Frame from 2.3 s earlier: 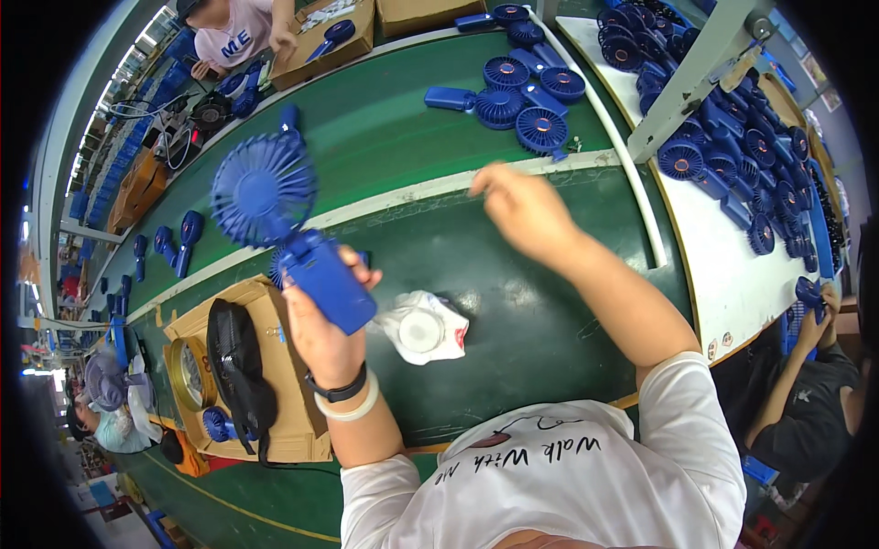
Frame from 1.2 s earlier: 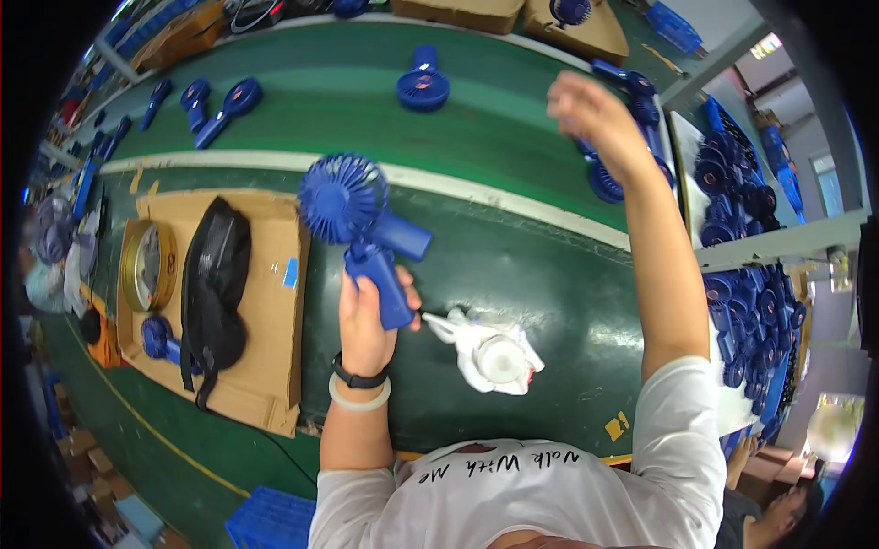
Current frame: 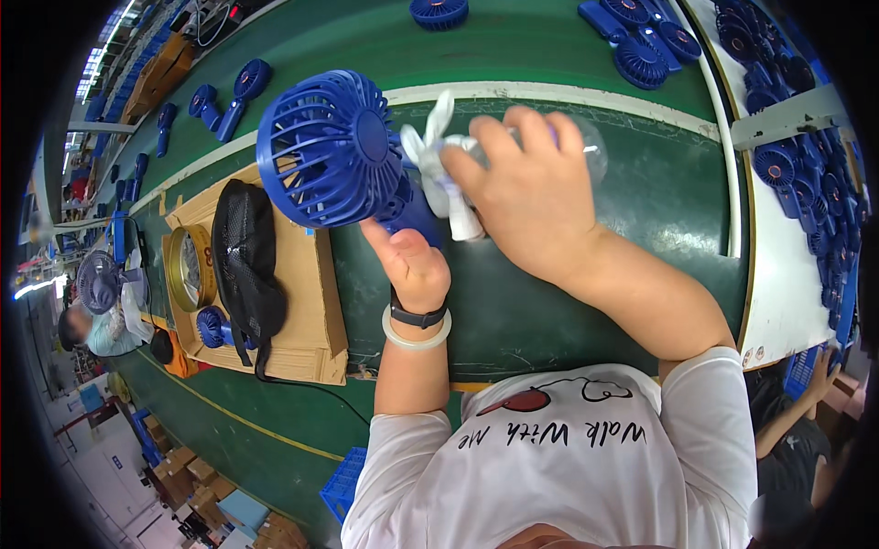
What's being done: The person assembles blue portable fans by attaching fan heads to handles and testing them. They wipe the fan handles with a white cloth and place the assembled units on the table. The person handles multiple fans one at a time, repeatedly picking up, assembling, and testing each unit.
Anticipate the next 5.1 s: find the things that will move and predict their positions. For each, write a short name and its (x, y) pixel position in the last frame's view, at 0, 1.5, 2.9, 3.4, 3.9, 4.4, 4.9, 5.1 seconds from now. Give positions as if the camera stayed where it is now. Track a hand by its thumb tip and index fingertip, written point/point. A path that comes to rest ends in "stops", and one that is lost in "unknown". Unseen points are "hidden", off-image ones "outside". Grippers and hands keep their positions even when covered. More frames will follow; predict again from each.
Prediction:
blue portable fan: (360, 172) (377, 163) (362, 171) (358, 172) (359, 170) (353, 177) (331, 184) (327, 186)
clear bottle with white cloth: (501, 162) (519, 185) (512, 295) (510, 298) (510, 300) (511, 288) (502, 304) (502, 304)
left hand: (400, 239)/(357, 176) (397, 237)/(379, 165) (368, 216)/(400, 166) (366, 217)/(396, 169) (366, 220)/(399, 168) (358, 220)/(388, 170) (337, 233)/(365, 181) (333, 235)/(361, 174)
right hand: (482, 185)/(462, 159) (486, 218)/(481, 202) (451, 211)/(421, 184) (458, 217)/(423, 189) (457, 213)/(427, 193) (479, 215)/(439, 188) (580, 251)/(552, 206) (570, 241)/(553, 229)

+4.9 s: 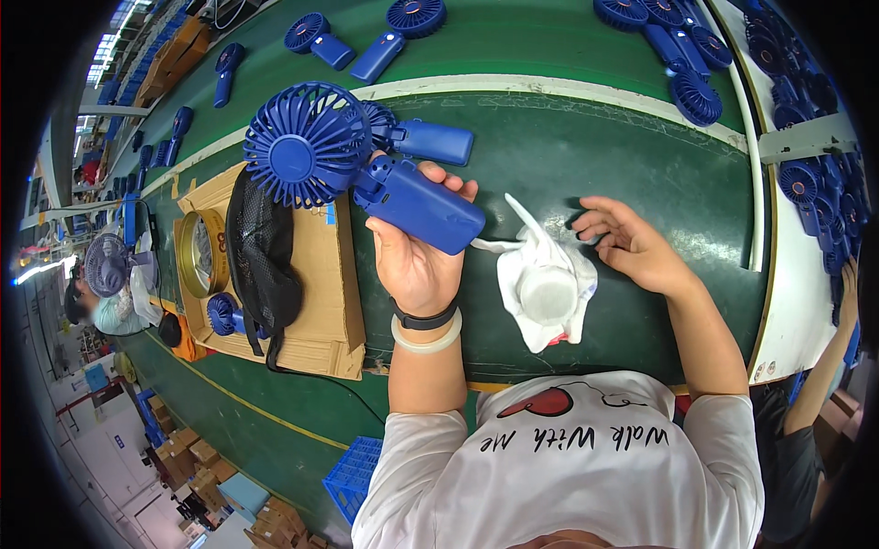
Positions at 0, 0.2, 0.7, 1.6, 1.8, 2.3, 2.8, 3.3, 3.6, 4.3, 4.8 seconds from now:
blue portable fan: (357, 172) (352, 173) (388, 167) (410, 166) (416, 165) (420, 163) (420, 161) (420, 152) (359, 165) (393, 138) (303, 216)
clear bottle with white cloth: (545, 285) (545, 285) (545, 285) (545, 285) (545, 285) (545, 285) (545, 285) (545, 285) (528, 222) (490, 192) (486, 264)
left hand: (362, 224)/(394, 169) (357, 225)/(389, 162) (372, 230)/(416, 155) (372, 216)/(429, 149) (381, 216)/(431, 153) (378, 212)/(435, 151) (375, 204)/(443, 156) (407, 198)/(424, 150) (347, 210)/(384, 149) (415, 219)/(385, 166) (326, 285)/(343, 195)
right hand: (607, 253)/(581, 205) (598, 243)/(581, 228) (479, 238)/(461, 221) (499, 251)/(478, 240) (491, 241)/(460, 209) (505, 249)/(462, 222) (502, 259)/(463, 223) (463, 185)/(458, 173) (544, 164)/(523, 152) (526, 193)/(486, 154) (492, 282)/(464, 231)

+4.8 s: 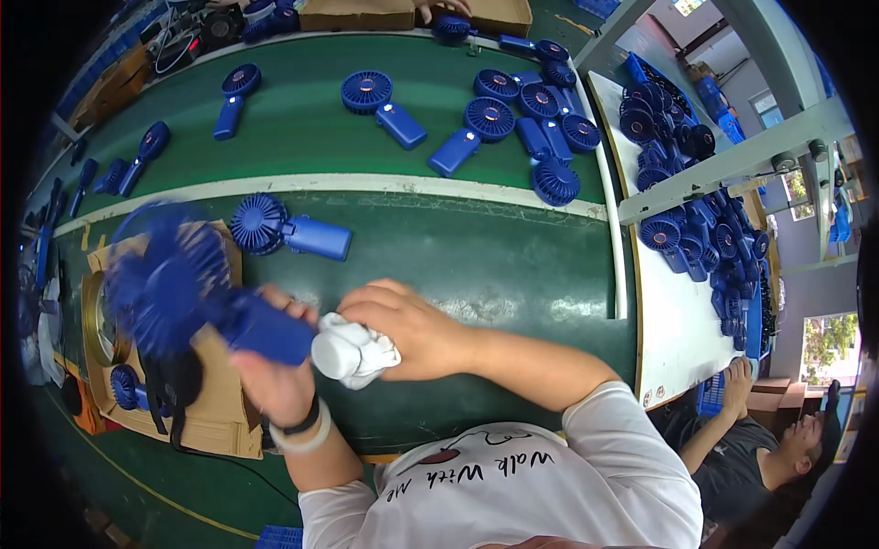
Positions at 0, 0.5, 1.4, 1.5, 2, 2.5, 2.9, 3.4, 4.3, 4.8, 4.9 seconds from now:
blue portable fan: (209, 302) (332, 297) (417, 194) (411, 194) (406, 193) (406, 202) (414, 203) (431, 207) stops
clear bottle with white cloth: (360, 349) (248, 365) (266, 350) stops
blue portable fan: (547, 165) (547, 165) (518, 343) (516, 357) (494, 385) stops
blue portable fan: (474, 133) (474, 133) (474, 133) (474, 133) (501, 143) (537, 250) (546, 237) stops
left hand: (230, 366)/(241, 286) (331, 398)/(362, 301) (420, 225)/(431, 220) (397, 224)/(434, 222) (381, 224)/(432, 218) (436, 261)/(427, 204) (449, 261)/(437, 204) (451, 253)/(434, 211) (407, 224)/(453, 222) (402, 228)/(461, 229) (401, 227)/(460, 228)
right hand: (367, 363)/(341, 320) (288, 372)/(263, 330) (565, 364)/(530, 322) (571, 374)/(529, 338) (509, 146)/(492, 130) (550, 272)/(529, 243) (465, 265)/(455, 213) (458, 264)/(453, 217) (476, 223)/(455, 236) stops

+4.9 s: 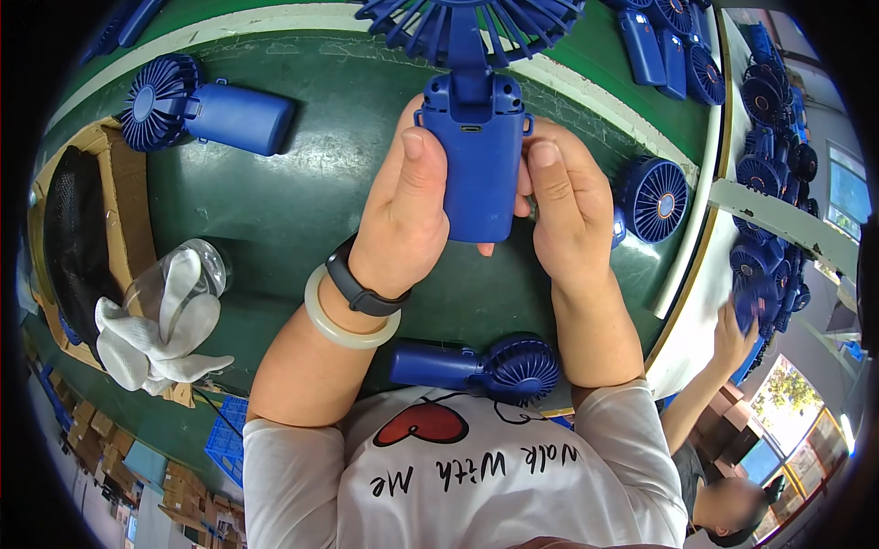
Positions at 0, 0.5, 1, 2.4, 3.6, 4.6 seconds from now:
blue portable fan: (471, 89) (327, 103) (318, 132) (456, 55) (542, 157) hidden
left hand: (382, 117)/(509, 133) (362, 184)/(477, 91) (411, 223)/(446, 79) (347, 86)/(458, 87) (518, 204)/(537, 174) (466, 122)/(485, 115)
right hand: (540, 147)/(498, 136) (496, 186)/(498, 119) (494, 189)/(498, 131) (545, 142)/(530, 108) (570, 86)/(525, 55) outside

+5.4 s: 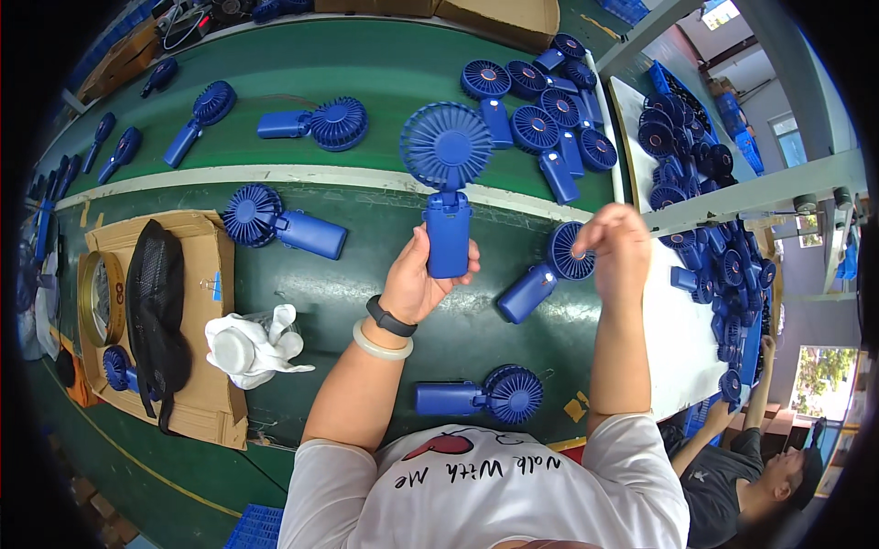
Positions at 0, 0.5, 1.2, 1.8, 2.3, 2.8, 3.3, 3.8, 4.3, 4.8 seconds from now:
blue portable fan: (446, 185) (429, 183) (448, 209) (417, 206) (415, 201) (412, 200) (401, 197) (402, 207) (379, 206) (359, 211)
blue portable fan: (545, 148) (545, 148) (545, 148) (546, 140) (509, 179) (531, 191) (499, 201) (500, 196) (423, 190) (402, 181)
blue portable fan: (317, 124) (317, 124) (317, 124) (317, 124) (317, 124) (317, 124) (317, 124) (317, 124) (317, 124) (474, 160)
left hand: (411, 224)/(462, 227) (404, 223)/(447, 215) (449, 249)/(447, 225) (438, 240)/(432, 212) (434, 236)/(426, 208) (427, 235)/(418, 206) (448, 251)/(422, 215) (449, 265)/(441, 213) (440, 256)/(422, 202) (430, 255)/(410, 196)
right hand: (612, 218)/(597, 220) (537, 250)/(531, 252) (573, 228)/(560, 212) (585, 182)/(547, 174) (537, 247)/(492, 195) (547, 216)/(502, 206) (492, 231)/(492, 206) (492, 227)/(489, 203) (499, 133)/(498, 116) (475, 201)/(447, 175)

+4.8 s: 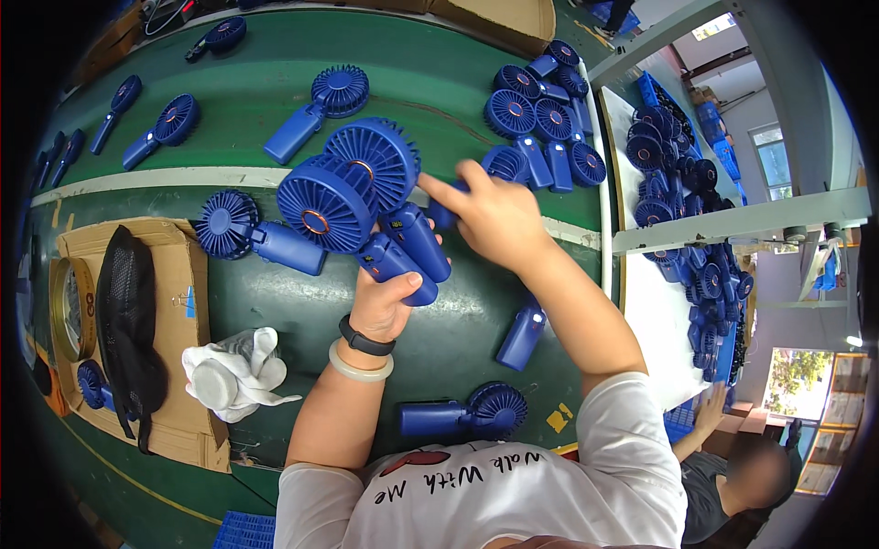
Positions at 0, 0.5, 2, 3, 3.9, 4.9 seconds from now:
blue portable fan: (352, 231) (367, 237) (396, 224) (377, 222) (363, 227) (364, 232)
blue portable fan: (391, 192) (410, 198) (432, 193) (406, 198) stops
blue portable fan: (481, 181) (545, 214) (554, 189) (174, 246) stops
blue portable fan: (321, 108) (321, 108) (321, 108) (321, 108) (546, 158) (491, 211)
left hand: (422, 276)/(399, 208) (430, 285)/(409, 210) (445, 276)/(437, 218) (430, 265)/(422, 215) (409, 274)/(403, 218) (412, 284)/(401, 219)
right hand: (466, 214)/(439, 186) (588, 260)/(564, 243) (571, 264)/(540, 206) (420, 43)/(439, 12) (491, 221)/(482, 189) (490, 251)/(478, 225)

